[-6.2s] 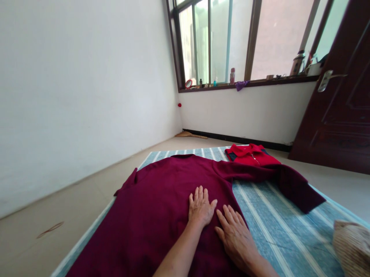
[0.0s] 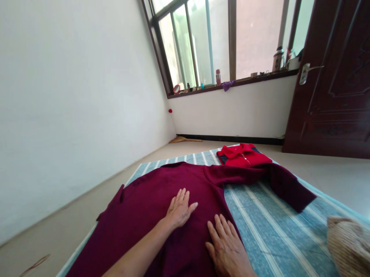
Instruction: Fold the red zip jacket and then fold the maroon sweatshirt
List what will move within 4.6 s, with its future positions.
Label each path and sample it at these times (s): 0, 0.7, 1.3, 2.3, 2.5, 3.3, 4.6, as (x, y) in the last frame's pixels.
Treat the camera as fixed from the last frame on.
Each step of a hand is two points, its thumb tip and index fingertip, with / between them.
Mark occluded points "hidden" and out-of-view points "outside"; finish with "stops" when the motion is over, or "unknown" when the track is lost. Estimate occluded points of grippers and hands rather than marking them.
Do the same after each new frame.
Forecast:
maroon sweatshirt: (163, 214) (163, 214) (163, 214) (163, 214) (163, 214) (163, 214) (170, 210)
left hand: (197, 202)/(188, 192) (200, 206)/(189, 195) (201, 205)/(189, 195) (202, 206)/(191, 195) (202, 206)/(191, 195) (225, 198)/(220, 184) (257, 154)/(262, 153)

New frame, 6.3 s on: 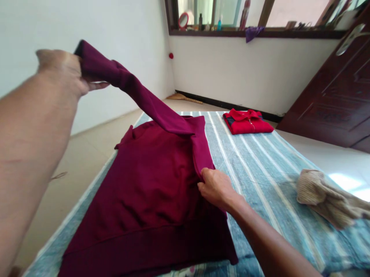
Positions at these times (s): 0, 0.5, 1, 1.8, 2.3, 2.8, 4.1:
left hand: (63, 52)/(95, 56) (80, 91)/(95, 88) (125, 128)/(126, 127) (194, 213)/(184, 190) (189, 217)/(188, 197) (185, 221)/(190, 209) outside/(184, 257)
right hand: (202, 183)/(203, 180) (186, 190)/(187, 184) (181, 191)/(183, 186) (210, 207)/(212, 196) (207, 208)/(209, 212) (207, 214)/(212, 200) (208, 262)/(194, 250)

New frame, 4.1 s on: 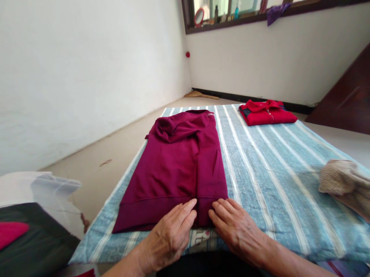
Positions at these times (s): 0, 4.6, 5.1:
right hand: (218, 224)/(207, 214) (210, 114)/(212, 115) (200, 128)/(202, 128)

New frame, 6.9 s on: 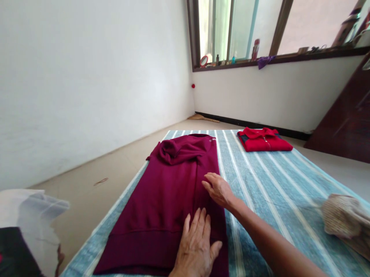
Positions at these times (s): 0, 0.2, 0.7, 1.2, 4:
left hand: (215, 241)/(211, 216) (215, 241)/(211, 216) (217, 235)/(211, 213) (220, 232)/(213, 208) unknown
right hand: (203, 181)/(203, 182) (195, 191)/(196, 184) (193, 189)/(198, 184) (194, 187)/(199, 182) (186, 203)/(188, 194)

